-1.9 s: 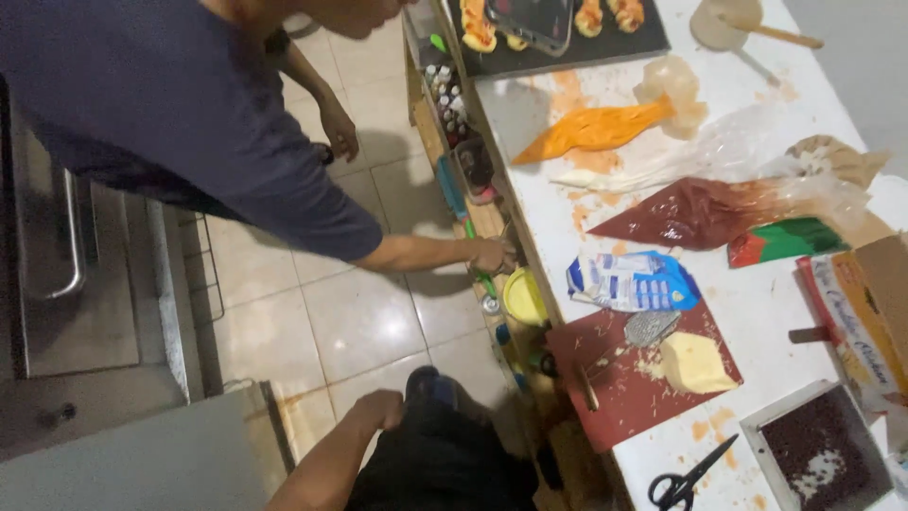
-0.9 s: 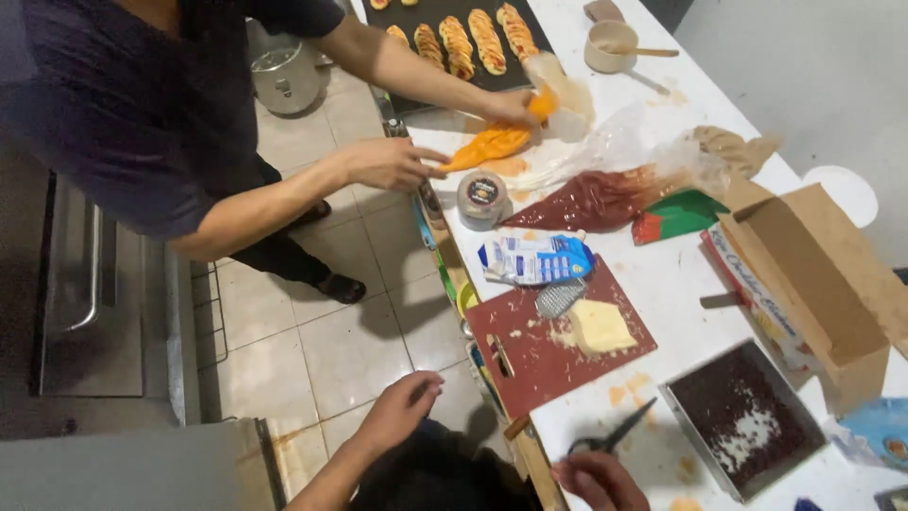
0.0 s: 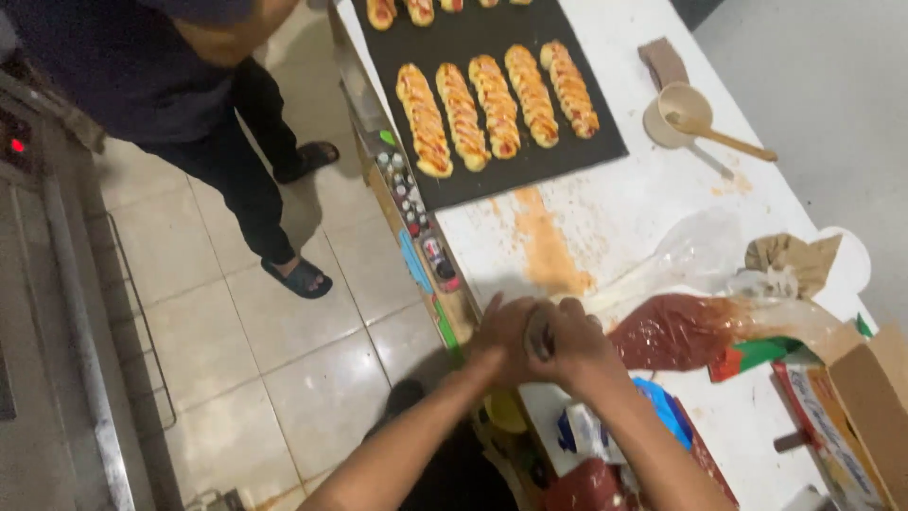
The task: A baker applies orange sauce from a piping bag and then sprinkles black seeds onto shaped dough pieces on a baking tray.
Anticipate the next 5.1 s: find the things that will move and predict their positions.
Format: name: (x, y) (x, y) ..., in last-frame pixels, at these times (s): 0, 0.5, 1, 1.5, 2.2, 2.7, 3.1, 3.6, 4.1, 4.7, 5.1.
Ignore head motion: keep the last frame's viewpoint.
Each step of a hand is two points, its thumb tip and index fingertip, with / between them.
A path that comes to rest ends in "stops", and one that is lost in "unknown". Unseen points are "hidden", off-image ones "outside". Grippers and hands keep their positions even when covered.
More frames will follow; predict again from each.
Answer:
clear plastic jar of black seeds: (541, 338) (528, 278) (529, 245) (527, 239) (535, 240) (536, 237) (540, 241) (542, 237) (548, 240) stops
round jar lid with black label: (543, 338) (533, 275) (534, 239) (537, 230) (590, 233) stops
left hand: (568, 374)/(546, 298) (560, 313)/(536, 239) (548, 270)/(534, 219) (544, 270)/(528, 215) (541, 267)/(528, 210) stops
right hand: (518, 360)/(538, 317) (518, 310)/(527, 238) (531, 269)/(520, 213) (526, 260)/(529, 209) (549, 263)/(544, 260) (571, 272)/(560, 271) (551, 263)/(551, 265) (543, 153)/(540, 151) (427, 69)/(428, 73) (421, 74)/(425, 75) (425, 79)/(425, 78)

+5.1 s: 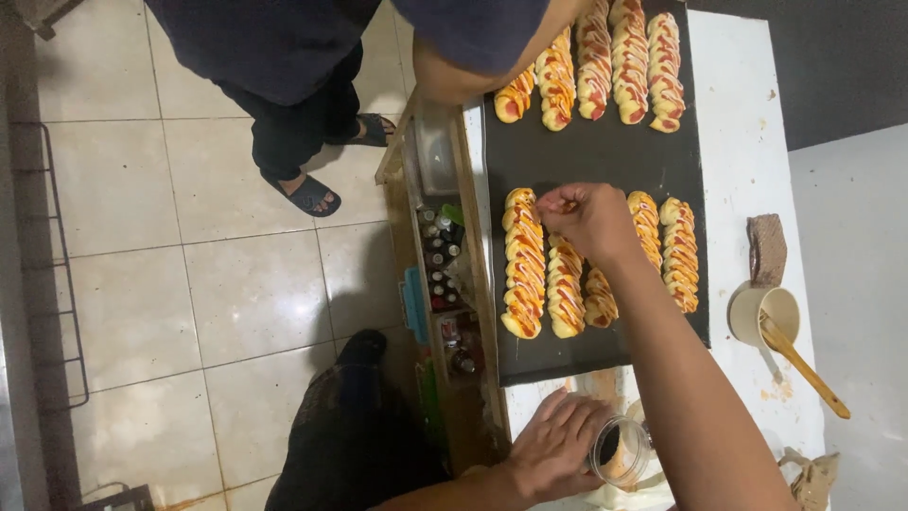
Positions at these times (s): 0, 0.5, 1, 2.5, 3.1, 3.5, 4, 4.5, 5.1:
left hand: (605, 481)/(610, 406) (615, 488)/(607, 405) (612, 488)/(608, 405) (609, 488)/(608, 403) (610, 482)/(608, 404) (605, 476)/(608, 403) (617, 495)/(607, 401) (603, 479)/(611, 410) (608, 476)/(613, 411)
right hand: (541, 214)/(539, 210) (538, 216)/(540, 216) (540, 227)/(541, 222) (537, 252)/(542, 248) (537, 263)/(538, 261) (532, 277)/(543, 278) (536, 309)/(547, 316) (607, 462)/(609, 442) (592, 448)/(595, 455)

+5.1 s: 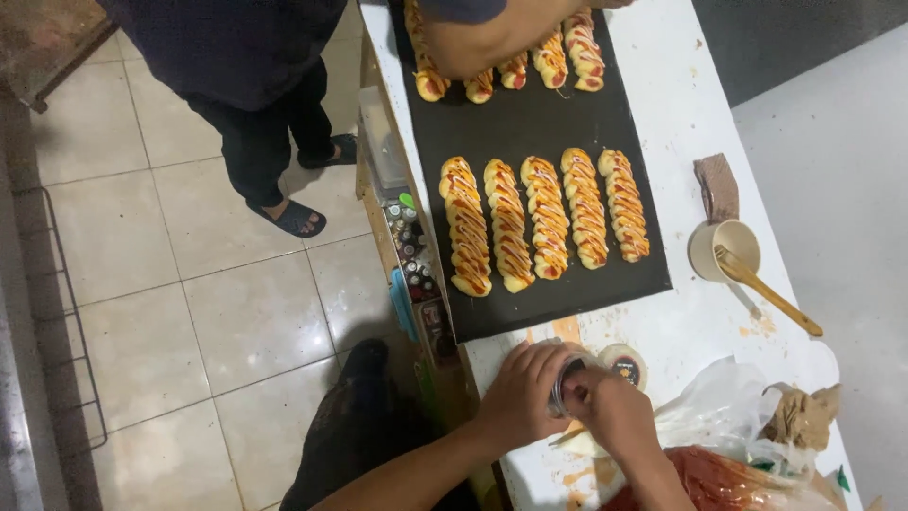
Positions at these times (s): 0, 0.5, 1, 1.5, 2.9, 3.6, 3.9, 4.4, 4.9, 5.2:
right hand: (565, 397)/(569, 402) (489, 225)/(489, 228) (483, 251)/(483, 240) (484, 278)/(481, 271) (571, 400)/(564, 398) (578, 401)/(572, 401) (583, 401)/(580, 404) (527, 165)/(529, 163) (514, 176)/(515, 172) (516, 187)/(515, 179)

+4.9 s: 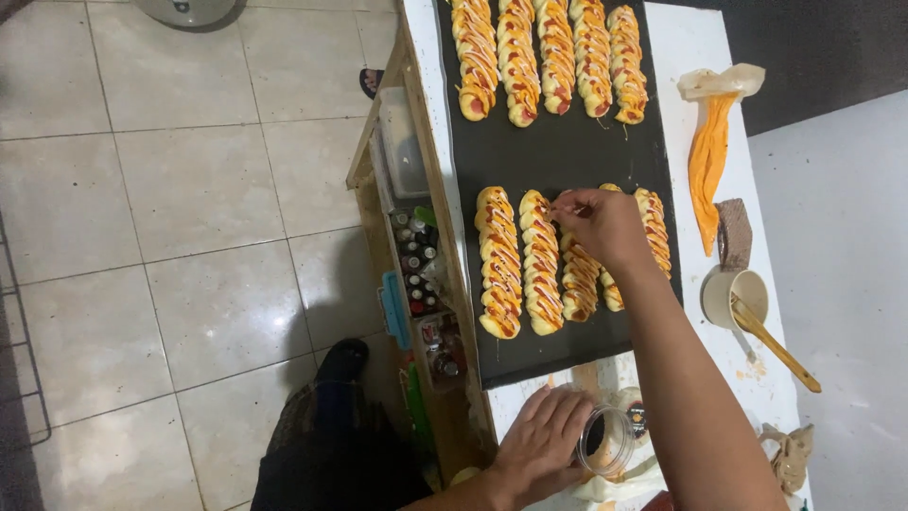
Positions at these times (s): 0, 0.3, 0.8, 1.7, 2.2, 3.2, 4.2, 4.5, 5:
right hand: (553, 214)/(554, 210) (555, 226)/(554, 218) (553, 233)/(558, 226) (559, 252)/(556, 247) (558, 265)/(558, 257) (564, 304)/(559, 300) (562, 279)/(556, 270) (564, 296)/(559, 290) (565, 323)/(561, 307)

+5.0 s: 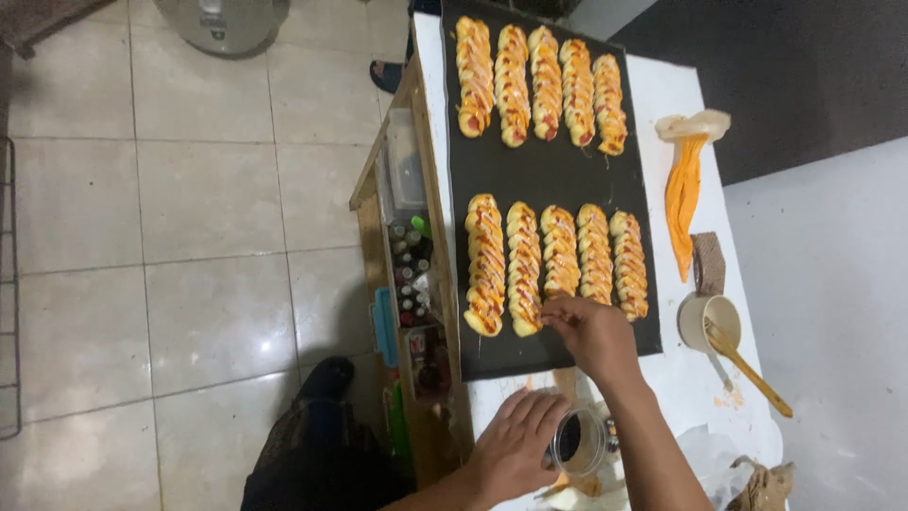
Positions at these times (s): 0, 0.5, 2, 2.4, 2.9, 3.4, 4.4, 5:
left hand: (563, 468)/(568, 401) (569, 474)/(570, 398) (573, 474)/(589, 424) (569, 474)/(581, 415) (564, 473)/(572, 408) stops
right hand: (545, 324)/(542, 309) (543, 282)/(536, 275) (555, 431)/(548, 433) (558, 444)/(561, 457) (616, 391)/(609, 385) (570, 216)/(571, 215) (576, 246)/(579, 240) (575, 252)/(580, 247)

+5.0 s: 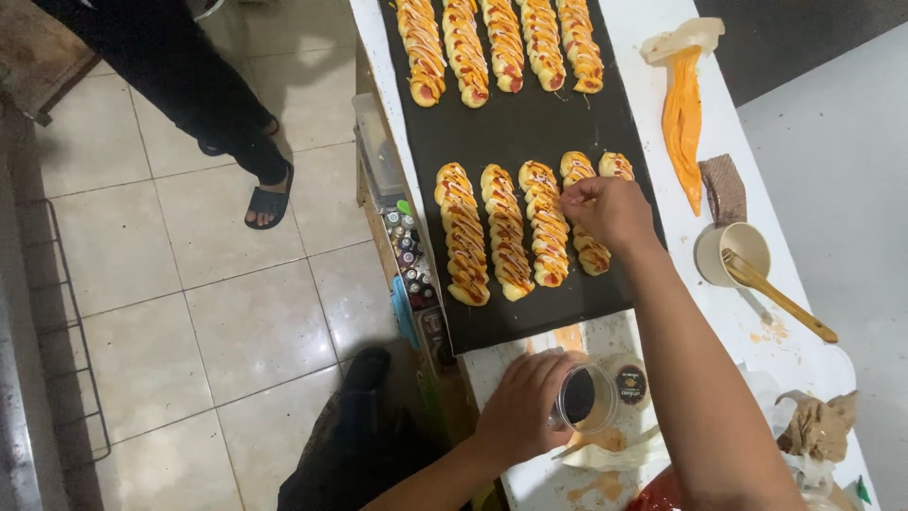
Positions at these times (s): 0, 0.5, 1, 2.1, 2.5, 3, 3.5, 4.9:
left hand: (567, 429)/(573, 361) (565, 428)/(574, 361) (571, 430)/(579, 364) (572, 433)/(579, 368) (577, 434)/(585, 384) (578, 427)/(574, 363) stops
right hand: (556, 205)/(562, 198) (567, 212)/(562, 215) (564, 227)/(561, 228) (575, 254)/(564, 259) (586, 406)/(592, 413) (578, 397)/(574, 405) (582, 403)/(586, 413) (566, 271)/(563, 267)

